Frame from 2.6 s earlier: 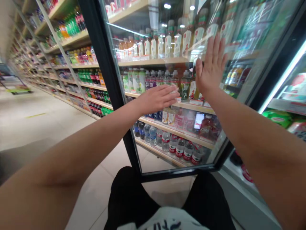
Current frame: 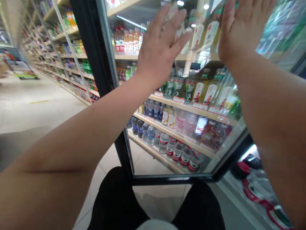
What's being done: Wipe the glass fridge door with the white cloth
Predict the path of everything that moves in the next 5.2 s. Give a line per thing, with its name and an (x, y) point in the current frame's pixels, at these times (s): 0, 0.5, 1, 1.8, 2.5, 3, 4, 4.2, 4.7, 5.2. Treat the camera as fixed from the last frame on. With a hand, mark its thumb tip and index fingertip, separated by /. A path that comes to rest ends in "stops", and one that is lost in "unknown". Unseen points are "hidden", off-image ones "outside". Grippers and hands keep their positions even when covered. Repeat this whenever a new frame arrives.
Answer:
crumpled white cloth: (176, 26) (193, 59) (194, 93) (197, 82) (203, 28) (178, 95) (172, 94) (167, 15) (195, 13) (197, 10)
left hand: (181, 50)/(191, 44) (185, 68)/(199, 63) (185, 98)/(195, 99) (190, 89)/(203, 85) (197, 47)/(207, 37) (167, 97)/(181, 95) (162, 100)/(178, 97) (163, 48)/(181, 36) (190, 42)/(208, 31) (197, 13)/outside
right hand: outside outside (227, 6)/outside (230, 4)/outside (230, 5)/outside (230, 9)/outside (229, 9)/outside (229, 10)/outside (229, 12)/outside (210, 16)/outside

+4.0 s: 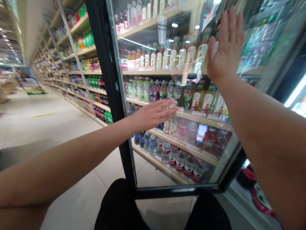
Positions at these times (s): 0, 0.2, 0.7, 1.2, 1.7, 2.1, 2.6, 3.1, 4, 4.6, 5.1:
crumpled white cloth: (172, 105) (165, 48) (186, 45) (187, 44) (188, 42) (191, 13) outside outside outside (197, 14) (192, 18)
left hand: (164, 111)/(177, 108) (163, 70)/(176, 61) (184, 65)/(198, 56) (188, 45)/(199, 14) (176, 54)/(187, 16) (170, 52)/(177, 16) (175, 50)/(183, 12) (178, 58)/(187, 7) (176, 52)/(185, 8) (177, 49)/(185, 6) (172, 75)/(183, 20)
right hand: (212, 41)/(225, 15) (212, 41)/(224, 15) (212, 42)/(224, 15) (197, 48)/(196, 16) (186, 56)/(181, 38) (189, 29)/(191, 1) (206, 20)/outside (201, 8)/outside (209, 16)/outside (191, 38)/(186, 17) (188, 32)/(184, 16)

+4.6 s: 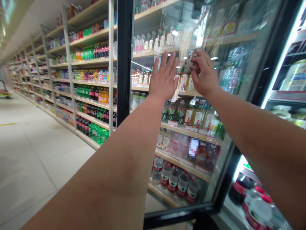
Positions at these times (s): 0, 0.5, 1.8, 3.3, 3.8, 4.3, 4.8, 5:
crumpled white cloth: (194, 60) (190, 61) (208, 74) (189, 59) (215, 72) (191, 80) (192, 70) (187, 81)
left hand: (181, 80)/(187, 55) (175, 96)/(185, 62) (181, 81)/(177, 59) (180, 93)/(181, 59) (182, 76)/(177, 58) (185, 77)/(180, 57) (185, 79)/(185, 57) (181, 80)/(179, 58)
right hand: (189, 72)/(187, 60) (187, 69)/(184, 59) (207, 83)/(203, 74) (187, 67)/(182, 61) (212, 74)/(209, 69) (189, 92)/(183, 87) (192, 79)/(187, 71) (187, 93)/(183, 87)

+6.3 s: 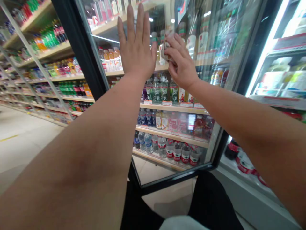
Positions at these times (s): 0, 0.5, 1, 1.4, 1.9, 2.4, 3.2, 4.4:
crumpled white cloth: (167, 48) (176, 47) (184, 48) (177, 54) (162, 78) (163, 77) (188, 67) (230, 97)
left hand: (154, 47)/(148, 12) (156, 53)/(149, 24) (168, 84)/(145, 42) (157, 67)/(145, 43) (154, 70)/(146, 44) (154, 71)/(145, 44) (152, 77)/(146, 47) (154, 71)/(143, 46)
right hand: (170, 61)/(160, 53) (179, 64)/(169, 58) (180, 68)/(172, 60) (174, 72)/(167, 64) (166, 88)/(157, 84) (167, 88)/(159, 86) (189, 80)/(182, 72) (228, 97)/(228, 91)

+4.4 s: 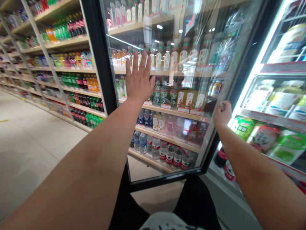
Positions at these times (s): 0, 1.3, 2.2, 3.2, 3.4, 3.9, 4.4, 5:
crumpled white cloth: (222, 107) (183, 52) (146, 48) (140, 47) (142, 47) (145, 51) (149, 48) (147, 43)
left hand: (157, 77)/(151, 55) (158, 76)/(151, 56) (154, 77)/(144, 55) (150, 73)/(145, 57) (153, 63)/(147, 45) (141, 70)/(146, 51) (146, 64)/(154, 48) (144, 59)/(153, 45)
right hand: (220, 107)/(220, 101) (181, 65)/(178, 55) (149, 61)/(140, 52) (157, 52)/(151, 25) (163, 66)/(161, 48) (162, 70)/(164, 52) (161, 73)/(162, 52) (164, 72)/(168, 55)

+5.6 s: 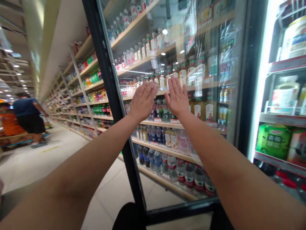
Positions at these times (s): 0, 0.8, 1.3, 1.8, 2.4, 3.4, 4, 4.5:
crumpled white cloth: (153, 86) (153, 89) (160, 99) (145, 79) (164, 93) (155, 77) (165, 76) (166, 67)
left hand: (151, 96)/(154, 83) (153, 101)/(157, 85) (151, 104)/(162, 97) (141, 95)/(149, 81) (155, 98)/(164, 89) (153, 91)/(152, 74) (152, 89)/(147, 73) (152, 91)/(147, 73)
right hand: (166, 94)/(167, 80) (167, 95)/(168, 81) (167, 97)/(169, 82) (167, 98)/(169, 82) (167, 97)/(169, 83) (155, 91)/(152, 85) (165, 84)/(166, 76) (171, 76)/(167, 74)

